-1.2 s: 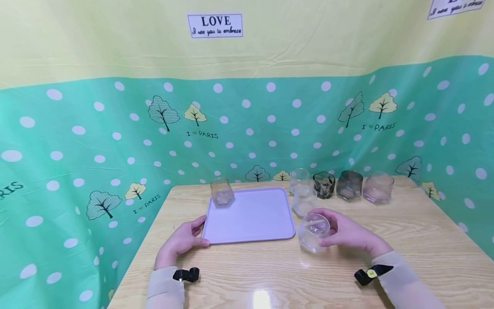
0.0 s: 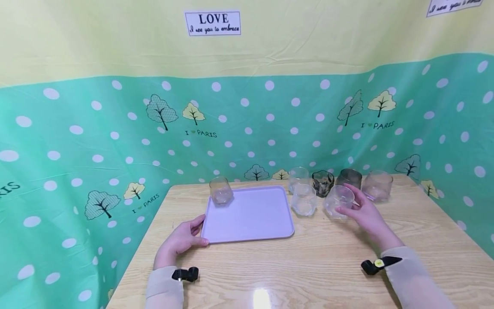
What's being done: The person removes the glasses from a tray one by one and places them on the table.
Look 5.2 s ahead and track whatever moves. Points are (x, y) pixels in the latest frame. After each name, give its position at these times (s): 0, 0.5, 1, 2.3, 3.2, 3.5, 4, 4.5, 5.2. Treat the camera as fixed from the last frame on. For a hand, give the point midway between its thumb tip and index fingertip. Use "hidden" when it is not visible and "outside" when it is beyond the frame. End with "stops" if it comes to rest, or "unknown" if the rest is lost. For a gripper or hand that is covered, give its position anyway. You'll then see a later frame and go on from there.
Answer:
right hand: (341, 196) (339, 197) (338, 197) (339, 197) (341, 193) (343, 189) (331, 184) (275, 193) (230, 195)

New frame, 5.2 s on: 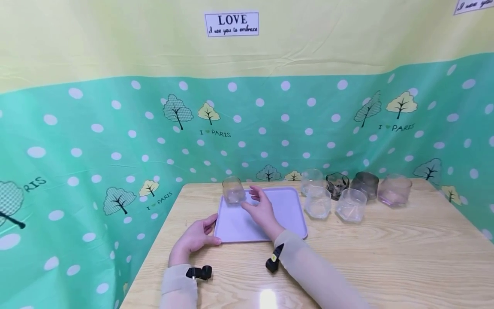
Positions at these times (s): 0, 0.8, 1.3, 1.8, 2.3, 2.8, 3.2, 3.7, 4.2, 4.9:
amber tinted faceted glass: (233, 191) (233, 190) (233, 191) (234, 192) (240, 197) (257, 201) (271, 204) (297, 205) (327, 206) (384, 185)
right hand: (242, 195) (231, 186) (230, 187) (231, 188) (237, 194) (254, 198) (269, 201) (297, 203) (329, 204) (391, 183)

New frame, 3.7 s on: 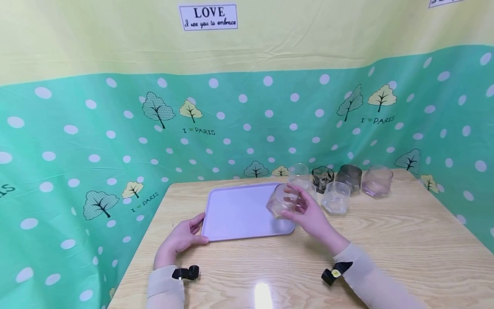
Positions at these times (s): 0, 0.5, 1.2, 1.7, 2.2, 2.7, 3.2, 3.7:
amber tinted faceted glass: (283, 201) (312, 201) (366, 179) (375, 191) (372, 198) stops
right hand: (282, 199) (314, 199) (373, 176) (380, 188) (375, 194) stops

